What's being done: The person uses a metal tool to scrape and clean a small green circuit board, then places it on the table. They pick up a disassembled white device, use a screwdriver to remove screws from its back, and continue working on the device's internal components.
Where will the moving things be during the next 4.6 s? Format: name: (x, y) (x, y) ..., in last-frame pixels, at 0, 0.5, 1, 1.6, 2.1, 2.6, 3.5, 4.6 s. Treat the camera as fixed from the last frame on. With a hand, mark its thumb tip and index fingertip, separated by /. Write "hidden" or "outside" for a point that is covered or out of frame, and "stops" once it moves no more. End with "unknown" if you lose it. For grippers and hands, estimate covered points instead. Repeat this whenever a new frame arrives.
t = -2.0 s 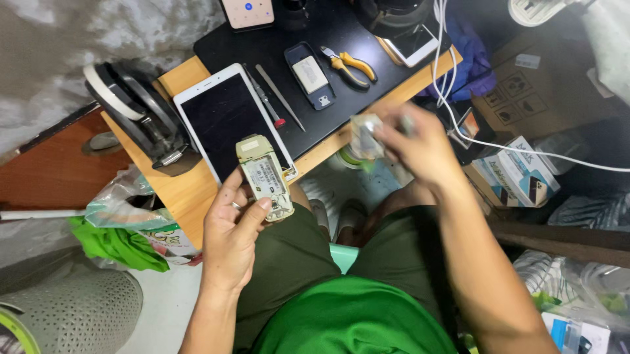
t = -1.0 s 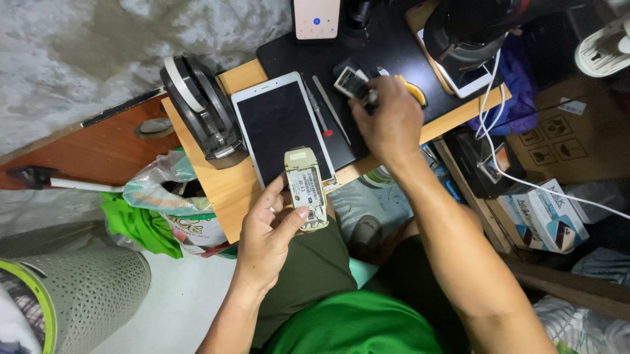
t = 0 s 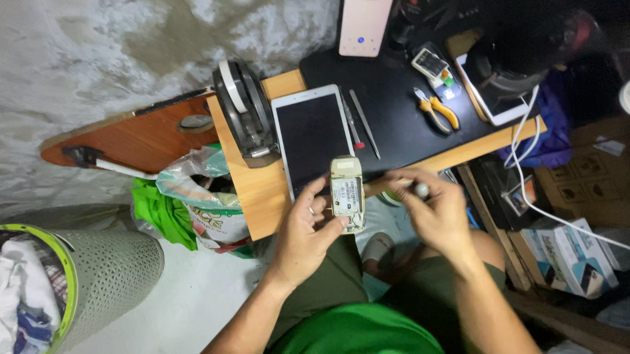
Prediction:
disassembled white phone body with circuit board: (346, 194) (336, 196) (245, 198) (194, 199) (306, 202) (326, 201) (328, 198) (315, 192)
black-handled screwdriver: (420, 190) (390, 214) (348, 172) (268, 136) (427, 240) (402, 266) (390, 254) (380, 243)
left hand: (345, 220)/(332, 176) (341, 227)/(333, 182) (218, 192)/(260, 177) (167, 198)/(187, 168) (283, 184)/(300, 156) (307, 182)/(322, 155) (314, 183)/(327, 154) (297, 177)/(313, 149)
right hand: (398, 184)/(394, 170) (358, 212)/(355, 208) (309, 177)/(314, 171) (251, 154)/(244, 152) (418, 242)/(447, 224) (399, 275)/(429, 262) (400, 270)/(401, 258) (397, 257)/(395, 240)

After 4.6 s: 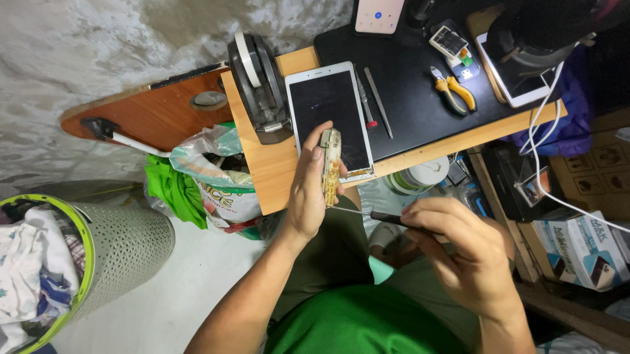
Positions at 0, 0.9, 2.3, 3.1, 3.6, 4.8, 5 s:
disassembled white phone body with circuit board: (331, 168) (331, 169) (375, 180) (369, 173) (365, 173) (368, 207) (367, 176)
black-handled screwdriver: (396, 219) (400, 222) (456, 240) (443, 229) (421, 213) (360, 132) (425, 165)
left hand: (313, 151)/(330, 125) (312, 151)/(327, 126) (356, 153)/(373, 129) (346, 152)/(370, 134) (340, 153)/(375, 157) (355, 161)/(384, 167) (346, 156)/(379, 159)
right hand: (412, 234)/(412, 216) (407, 234)/(415, 215) (452, 248)/(470, 228) (456, 246)/(471, 230) (394, 226)/(404, 193) (334, 149)/(331, 131) (423, 191)/(421, 157)

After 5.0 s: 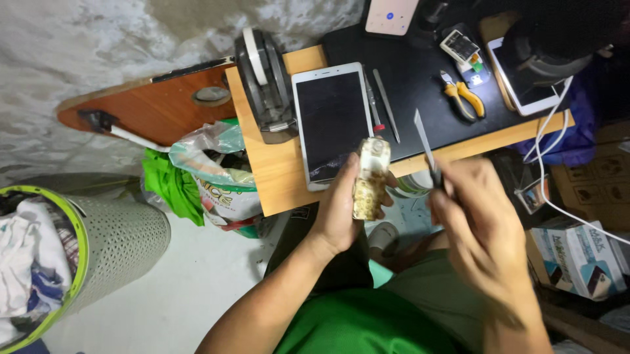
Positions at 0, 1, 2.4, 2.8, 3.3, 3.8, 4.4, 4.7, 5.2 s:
disassembled white phone body with circuit board: (371, 179) (360, 170) (360, 170) (361, 171) (360, 173) (360, 174) (359, 173) (362, 176) (357, 177)
black-handled screwdriver: (434, 172) (430, 242) (427, 231) (431, 232) (437, 238) (435, 235) (443, 222) (407, 225) (394, 221)
left hand: (350, 158)/(383, 162) (338, 152)/(365, 131) (341, 154)/(362, 130) (340, 156)/(362, 134) (339, 157)/(364, 138) (337, 155)/(365, 139) (333, 154)/(369, 157) (334, 155)/(372, 163) (331, 158)/(367, 166)
right hand: (431, 198)/(430, 163) (441, 260)/(451, 248) (443, 250)/(450, 228) (444, 252)/(452, 230) (444, 255)/(457, 231) (447, 252)/(461, 235) (444, 236)/(458, 209) (381, 225)/(384, 212) (375, 222)/(375, 212)

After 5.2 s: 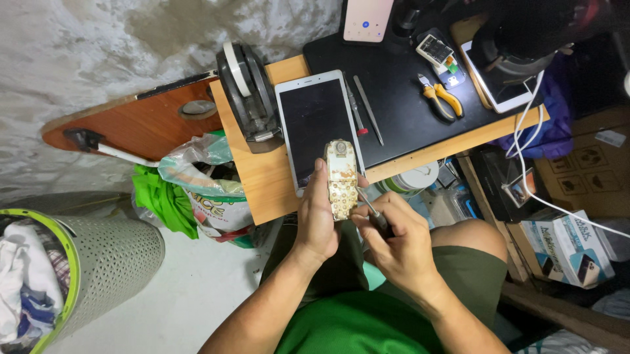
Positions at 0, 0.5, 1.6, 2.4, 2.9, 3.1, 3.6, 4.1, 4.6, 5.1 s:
disassembled white phone body with circuit board: (342, 180) (342, 180) (348, 177) (353, 186) (344, 189) stops
black-handled screwdriver: (379, 220) (379, 217) (367, 199) (375, 141) (425, 229) (421, 229) (421, 229) (416, 236) (423, 230) (414, 231)
left hand: (315, 162)/(351, 168) (315, 161)/(351, 169) (329, 174)/(353, 176) (332, 169)/(359, 156) (322, 162)/(347, 146) (322, 163)/(347, 144) (322, 164)/(346, 143) (321, 162)/(341, 140) (330, 166)/(349, 141) (326, 163)/(347, 141)
right hand: (360, 222)/(360, 213) (356, 223)/(358, 208) (347, 206)/(349, 195) (369, 158)/(376, 143) (432, 243)/(443, 226) (428, 244)/(443, 234) (427, 242)/(442, 232) (423, 247)/(438, 237) (430, 234)/(449, 224) (419, 240)/(431, 225)

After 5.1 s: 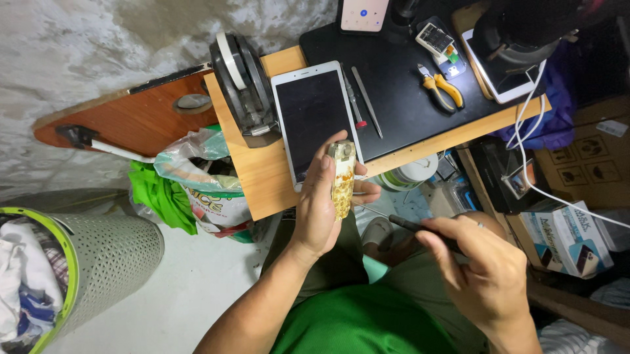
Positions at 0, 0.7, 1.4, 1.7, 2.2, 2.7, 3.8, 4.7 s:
black-handled screwdriver: (413, 227) (411, 222) (409, 223) (409, 224) (414, 226) (402, 234) (405, 228) (398, 227)
left hand: (323, 158)/(344, 136) (322, 156)/(347, 135) (321, 155)/(344, 136) (321, 155)/(344, 135) (322, 155)/(345, 136) (323, 155)/(345, 136) (312, 156)/(352, 139) (308, 156)/(352, 143)
right hand: (419, 236)/(430, 221) (424, 234)/(431, 217) (423, 241)/(429, 219) (426, 241)/(429, 221) (422, 243)/(431, 224) (410, 244)/(427, 232) (403, 237)/(417, 216) (408, 247)/(413, 224)

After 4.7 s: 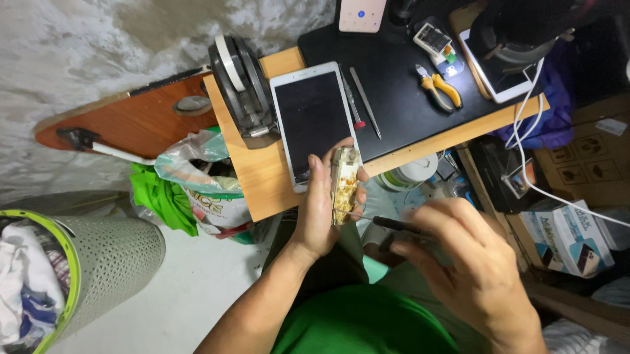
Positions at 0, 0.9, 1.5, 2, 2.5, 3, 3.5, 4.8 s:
disassembled white phone body with circuit board: (344, 186) (342, 186) (345, 186) (346, 186) (345, 186) (354, 191) (356, 191) (346, 189)
black-handled screwdriver: (399, 226) (398, 232) (394, 230) (395, 232) (393, 234) (419, 200) (421, 201) (408, 194)
left hand: (309, 157)/(353, 144) (309, 157)/(351, 142) (312, 157)/(355, 143) (324, 160)/(353, 144) (329, 162)/(350, 145) (343, 175)/(359, 151) (348, 178)/(361, 154) (338, 175)/(353, 152)
right hand: (408, 246)/(413, 223) (407, 244)/(410, 224) (410, 247)/(412, 227) (410, 250)/(412, 227) (412, 247)/(421, 231) (423, 209)/(439, 200) (424, 207)/(442, 195) (425, 209)/(430, 193)

